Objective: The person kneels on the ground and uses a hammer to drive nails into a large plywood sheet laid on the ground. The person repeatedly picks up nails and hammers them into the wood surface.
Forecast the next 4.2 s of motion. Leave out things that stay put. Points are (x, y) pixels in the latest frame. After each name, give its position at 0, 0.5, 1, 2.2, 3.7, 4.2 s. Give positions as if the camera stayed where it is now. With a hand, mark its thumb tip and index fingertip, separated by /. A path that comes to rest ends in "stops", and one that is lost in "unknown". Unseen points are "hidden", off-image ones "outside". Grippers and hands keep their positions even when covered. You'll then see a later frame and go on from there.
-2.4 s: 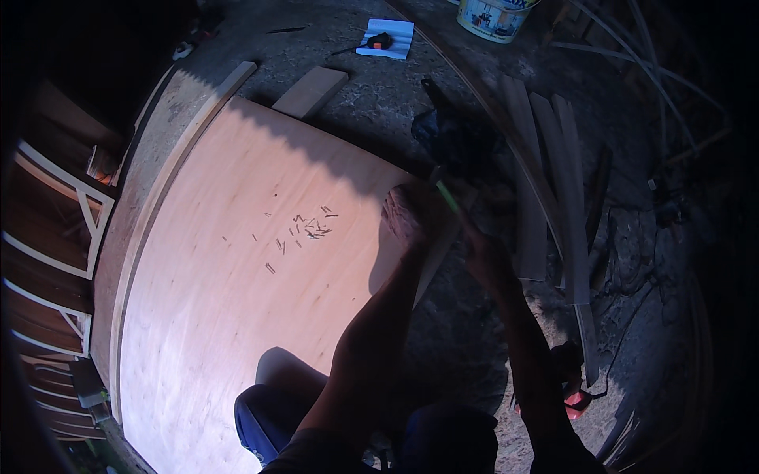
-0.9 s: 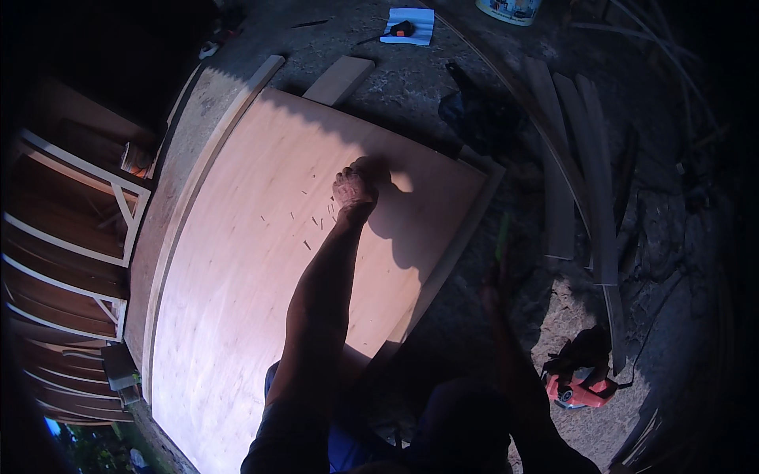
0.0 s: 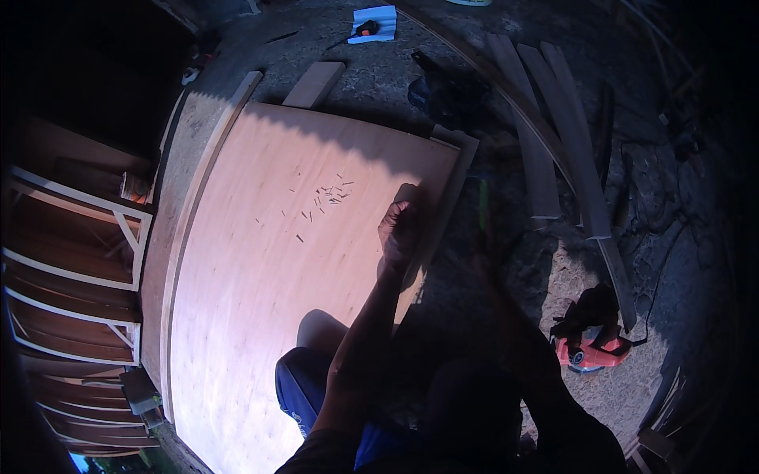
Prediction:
hammer with green handle: (484, 204) (490, 202) (429, 277) (415, 270) (463, 253) (456, 249)
left hand: (410, 210)/(411, 206) (397, 269)/(398, 268) (409, 276)/(404, 268) (388, 279)/(370, 267) (321, 216)/(319, 208) (367, 219)/(366, 209)
right hand: (477, 232)/(488, 210) (483, 228)/(492, 208) (456, 310)/(444, 289) (453, 311)/(434, 287) (463, 286)/(471, 269) (457, 281)/(464, 262)

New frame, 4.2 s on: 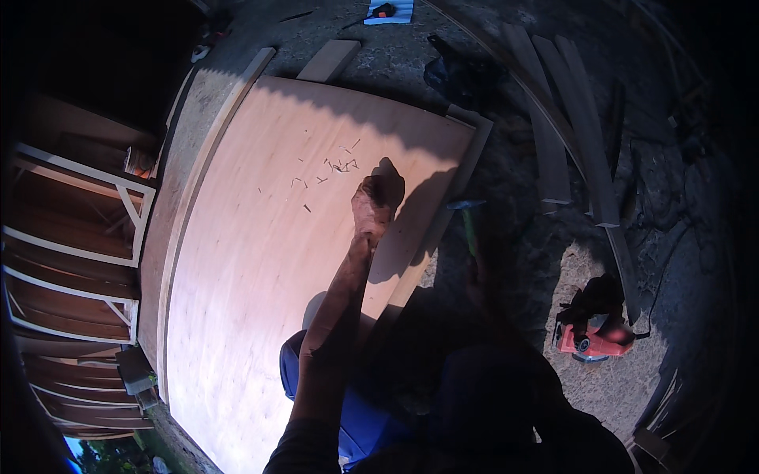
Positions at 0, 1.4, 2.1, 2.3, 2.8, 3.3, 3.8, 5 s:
hammer with green handle: (470, 229) (459, 204) (455, 211) (468, 203) (489, 199) (496, 200) (492, 191) (477, 160)
left hand: (382, 193)/(382, 183) (442, 198)/(438, 188) (424, 209)/(422, 206) (435, 199)/(433, 195) (350, 169)/(347, 166) (427, 161)/(425, 150) (458, 163)/(455, 157) (457, 164)/(441, 154)
right hand: (469, 261)/(477, 242) (487, 254)/(477, 220) (483, 251)/(470, 216) (490, 251)/(479, 218) (484, 229)/(492, 207) (490, 229)/(500, 207) (491, 229)/(499, 204) (495, 216)/(492, 177)

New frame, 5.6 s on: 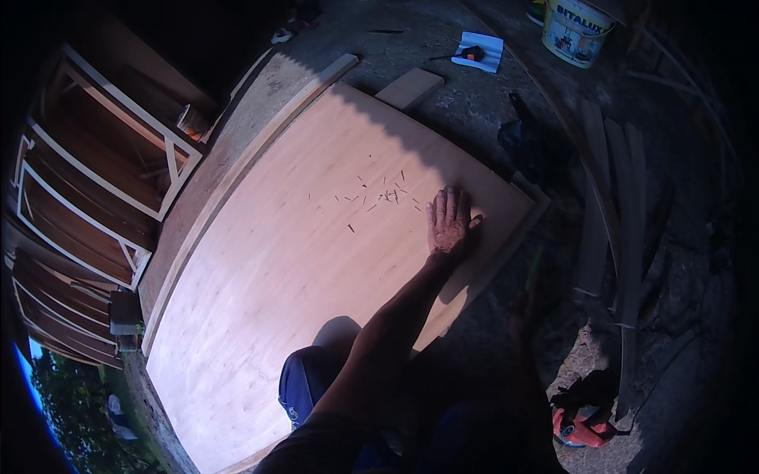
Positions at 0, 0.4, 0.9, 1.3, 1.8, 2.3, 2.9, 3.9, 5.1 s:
hammer with green handle: (535, 270) (529, 272) (528, 274) (534, 272) (533, 273) (535, 266) (537, 259) (419, 351) (411, 351)
left hand: (476, 217)/(462, 192) (375, 201)/(363, 185) (293, 218)/(276, 207) (371, 186)/(359, 167) (299, 332)/(303, 316) (351, 283)/(349, 280) (316, 335)/(311, 326) (377, 363)/(369, 358) (376, 362)/(372, 359)
right hand: (514, 296)/(528, 279) (515, 295)/(530, 279) (513, 297)/(527, 281) (518, 299)/(533, 285) (520, 293)/(535, 278) (529, 296)/(541, 284) (527, 275)/(534, 262) (432, 376)/(429, 354) (433, 376)/(418, 356)

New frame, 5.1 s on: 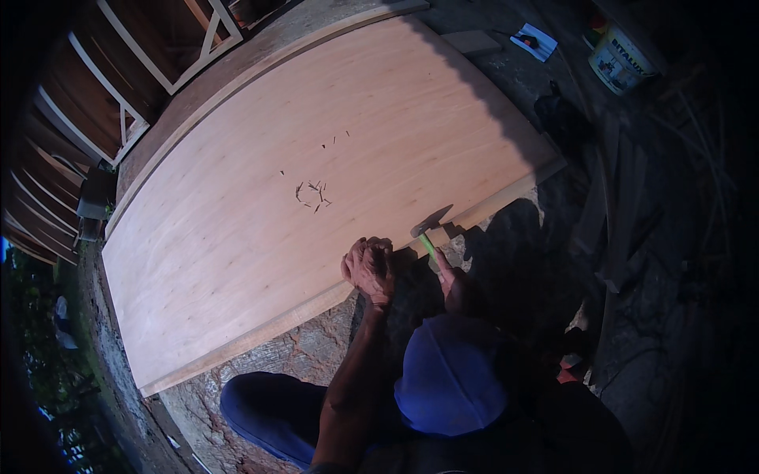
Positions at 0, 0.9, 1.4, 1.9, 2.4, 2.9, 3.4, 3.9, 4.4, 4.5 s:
hammer with green handle: (429, 245) (444, 237) (447, 236) (415, 251) (400, 253) (408, 246) (399, 246) (404, 252) (438, 236) (447, 241)
left hand: (390, 250)/(386, 247) (410, 240)/(407, 236) (407, 240)/(402, 236) (387, 252)/(383, 246) (386, 254)/(377, 245) (390, 256)/(379, 246) (390, 267)/(375, 252) (392, 262)/(377, 248) (319, 230)/(313, 226) (318, 225)/(316, 221)
right hand: (442, 280)/(437, 251) (454, 275)/(452, 246) (457, 271)/(453, 242) (438, 282)/(427, 256) (429, 282)/(416, 257) (431, 284)/(421, 261) (419, 279)/(413, 262) (435, 286)/(417, 257) (449, 270)/(445, 243) (455, 275)/(453, 250)

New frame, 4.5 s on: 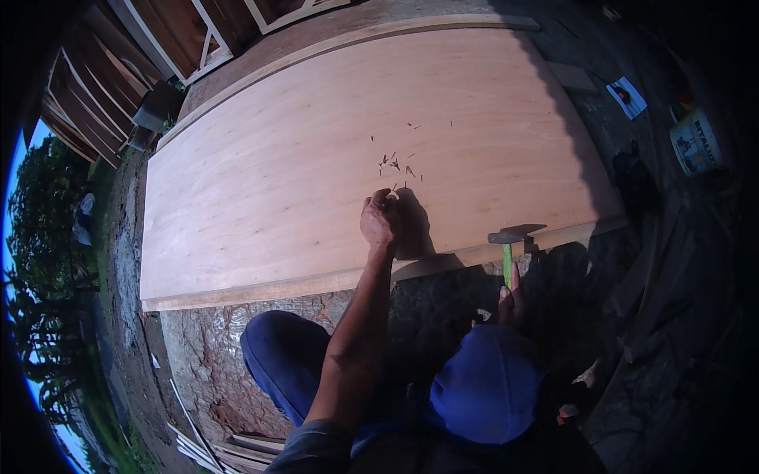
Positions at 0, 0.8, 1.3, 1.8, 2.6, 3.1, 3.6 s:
hammer with green handle: (508, 258) (536, 251) (539, 256) (516, 248) (529, 231) (503, 246) (521, 252)
left hand: (391, 200)/(389, 195) (459, 217)/(462, 205) (496, 235)/(493, 227) (498, 240)/(495, 229) (488, 240)/(486, 220) (490, 247)/(490, 222) (398, 196)/(394, 187)
right hand: (504, 293)/(510, 268) (530, 286)/(543, 262) (529, 290)/(540, 267) (516, 286)/(523, 256) (525, 276)/(543, 242) (512, 286)/(513, 251) (517, 286)/(525, 263)

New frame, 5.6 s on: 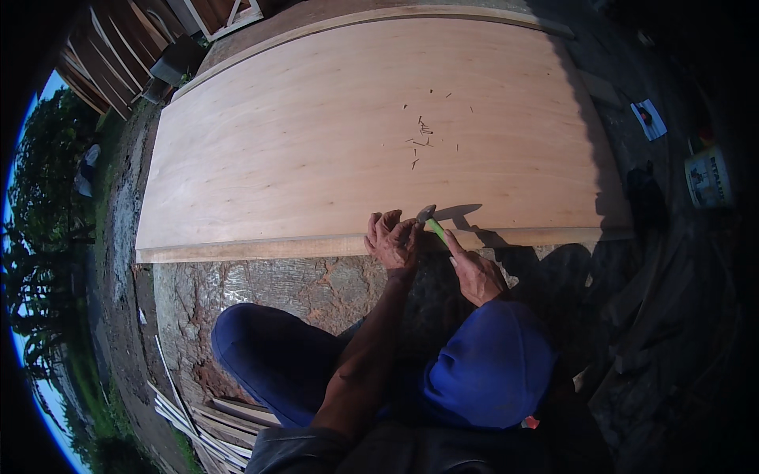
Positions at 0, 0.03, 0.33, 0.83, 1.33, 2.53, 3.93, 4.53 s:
hammer with green handle: (436, 228) (436, 229) (433, 226) (458, 249) (434, 213) (479, 167) (371, 215) (336, 220)
left hand: (423, 226)/(416, 222) (422, 227)/(415, 222) (417, 225)/(411, 219) (409, 222)/(403, 215) (412, 223)/(403, 212) (417, 155)/(415, 148) (334, 223)/(330, 221) (334, 225)/(328, 221)
right hand: (459, 264)/(452, 232) (458, 264)/(450, 231) (460, 265)/(446, 226) (464, 271)/(450, 231) (458, 248)/(443, 220) (484, 193)/(493, 168) (394, 239)/(379, 205) (378, 247)/(350, 219)

